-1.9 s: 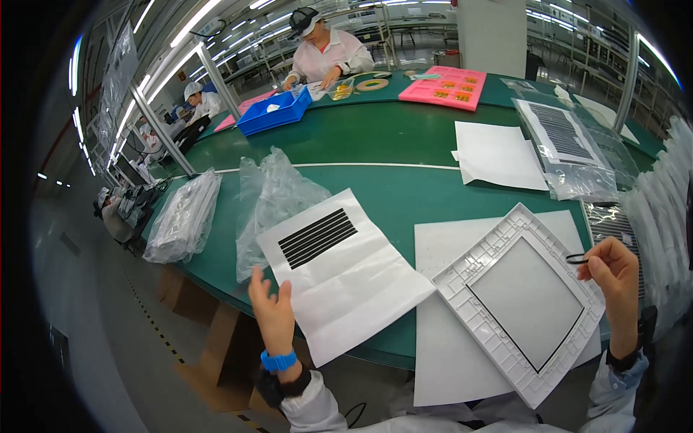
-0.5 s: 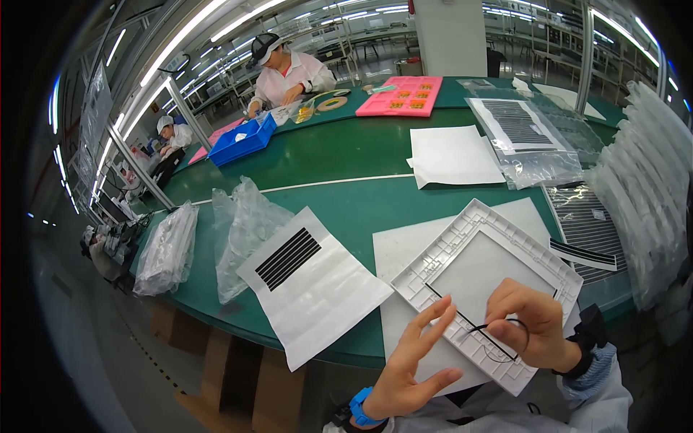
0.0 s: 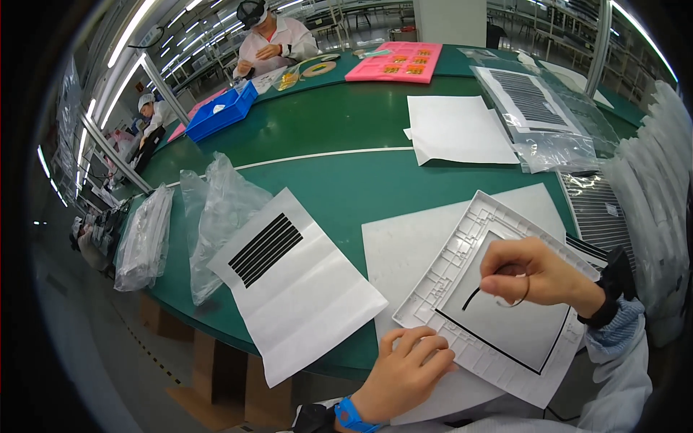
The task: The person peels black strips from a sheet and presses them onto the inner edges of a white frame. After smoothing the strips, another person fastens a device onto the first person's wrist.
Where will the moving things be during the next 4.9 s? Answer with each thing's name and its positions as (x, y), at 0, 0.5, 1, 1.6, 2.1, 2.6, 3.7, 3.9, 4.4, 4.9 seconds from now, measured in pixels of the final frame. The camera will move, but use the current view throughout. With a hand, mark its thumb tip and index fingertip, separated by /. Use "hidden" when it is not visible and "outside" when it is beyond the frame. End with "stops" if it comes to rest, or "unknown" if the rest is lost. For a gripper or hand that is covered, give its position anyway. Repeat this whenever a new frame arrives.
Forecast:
black adhesive strip: (520, 275) (488, 293) (485, 293) (484, 292) (484, 292) (484, 292) (473, 295) (471, 295) (470, 291) (467, 275)
left hand: (452, 369)/(451, 361) (436, 354)/(433, 339) (438, 351)/(440, 330) unknown
right hand: (486, 289)/(490, 288) (464, 304)/(470, 300) (464, 303)/(469, 298) (464, 303)/(468, 298) (464, 304)/(468, 297) (464, 304)/(468, 297) (462, 303)/(468, 297) (463, 305)/(469, 297) (462, 301)/(476, 291) (475, 278)/(481, 271)

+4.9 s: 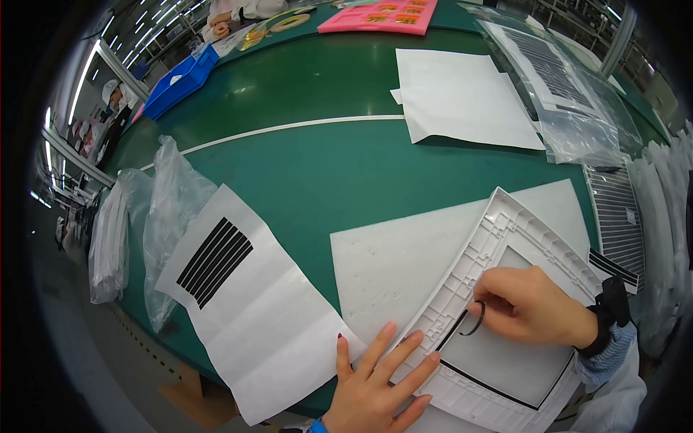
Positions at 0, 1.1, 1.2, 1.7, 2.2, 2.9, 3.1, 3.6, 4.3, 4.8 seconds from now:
black adhesive strip: (469, 307) (470, 306) (471, 304) (477, 295) stops
right hand: (480, 312)/(488, 304) (479, 307)/(491, 297) (482, 303)/(494, 290) (491, 285)/(500, 278) (490, 285)/(500, 280) (499, 275)/(510, 261) (503, 264)/(511, 256) (497, 261)/(507, 256) (510, 254)/(517, 242) (506, 252)/(510, 246)

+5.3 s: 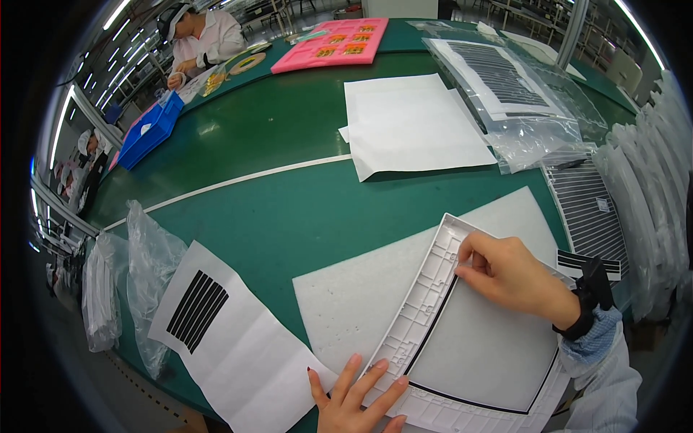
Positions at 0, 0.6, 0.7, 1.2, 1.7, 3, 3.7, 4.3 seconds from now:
white plastic frame: (483, 344) (483, 344) (483, 344) (488, 333) (514, 288) (451, 325) stops
black adhesive strip: (436, 322) (436, 322) (449, 290) stops
narrow backing sheet with black strips: (588, 264) (588, 264) (588, 264) (588, 264) (588, 264) (575, 280) (576, 300) (562, 313)
left hand: (402, 417)/(404, 382) (403, 416)/(405, 385) (404, 413)/(405, 382) outside outside outside/(499, 416) (521, 355)/(515, 348) (516, 369)/(513, 366)
right hand: (464, 270)/(470, 263) (466, 261)/(473, 256) (472, 253)/(477, 249) (519, 250)/(530, 247) (626, 297)/(611, 264) (566, 271)/(567, 258) (546, 354)/(549, 346) (544, 364)/(551, 355)

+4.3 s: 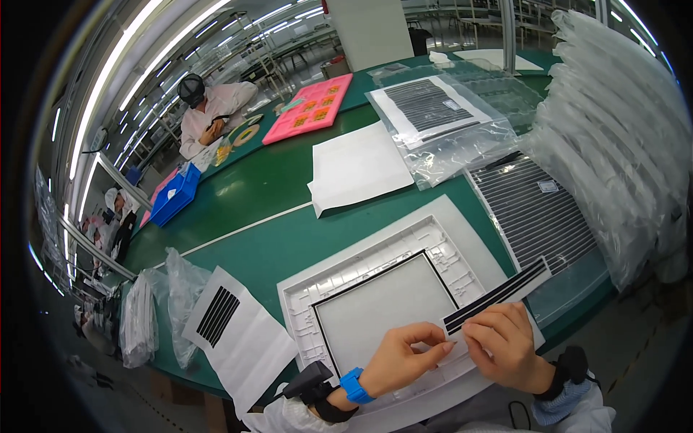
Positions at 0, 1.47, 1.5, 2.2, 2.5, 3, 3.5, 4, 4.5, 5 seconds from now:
black adhesive strip: hidden (489, 294) (496, 297) (617, 278) hidden (630, 349) (434, 403) outside (498, 373) (419, 396)
narrow backing sheet with black strips: (498, 296) (486, 290) (494, 294) (517, 259) (508, 256) (504, 234) stops
left hand: (447, 348)/(447, 346) (454, 339)/(449, 341) (454, 337)/(449, 340) (443, 267)/(443, 276) (444, 259)/(442, 269) (478, 364)/(484, 353) (420, 403)/(422, 398) outside/(377, 422) (361, 419)/(353, 416) (377, 424)/(374, 416)
right hand: (471, 341)/(469, 331) (473, 342)/(476, 338) (476, 340)/(480, 336) (673, 290)/(667, 288) unknown

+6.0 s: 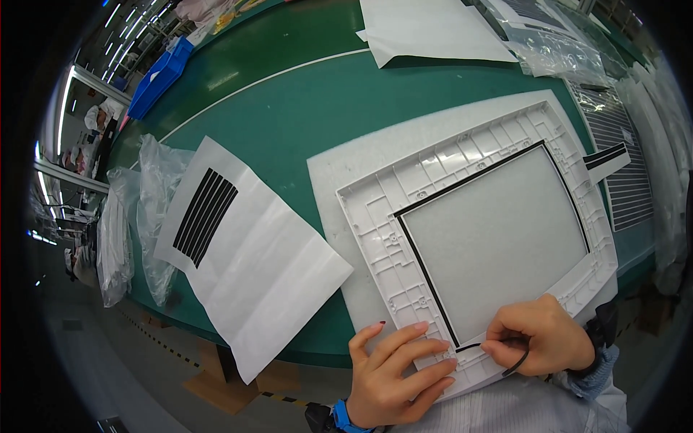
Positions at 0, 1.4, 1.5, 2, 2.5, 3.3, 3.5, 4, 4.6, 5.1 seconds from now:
black adhesive strip: (515, 342) (515, 342) (515, 342) (513, 341) (512, 343) (530, 319) (527, 318) (524, 315) stops
right hand: (486, 351)/(498, 345) (485, 350)/(497, 345) (485, 349)/(497, 345) (484, 350)/(498, 345) (488, 349)/(500, 343) (527, 323)/(543, 316) (525, 320)/(541, 315) stops

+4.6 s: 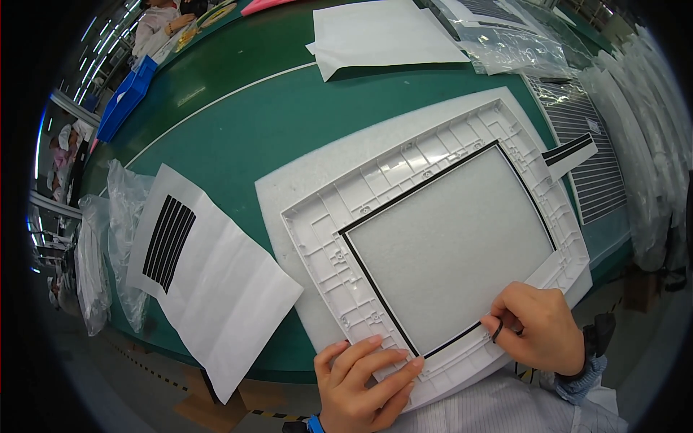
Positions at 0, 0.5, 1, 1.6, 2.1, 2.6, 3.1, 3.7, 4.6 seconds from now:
black adhesive strip: (487, 319) (486, 319) (489, 316) (510, 307) (508, 312) (515, 297) (509, 298) stops
left hand: (410, 382)/(415, 365) (434, 393)/(437, 362) (473, 379)/(481, 333) (376, 387)/(378, 359) (466, 298)/(478, 286) (456, 352)/(473, 318) (484, 362)/(494, 330) (475, 358)/(489, 328) (472, 360)/(486, 333)
right hand: (485, 323)/(502, 318) (487, 322)/(502, 317) (504, 329)/(503, 306) (557, 318)/(547, 297) (517, 318)/(510, 311) unknown

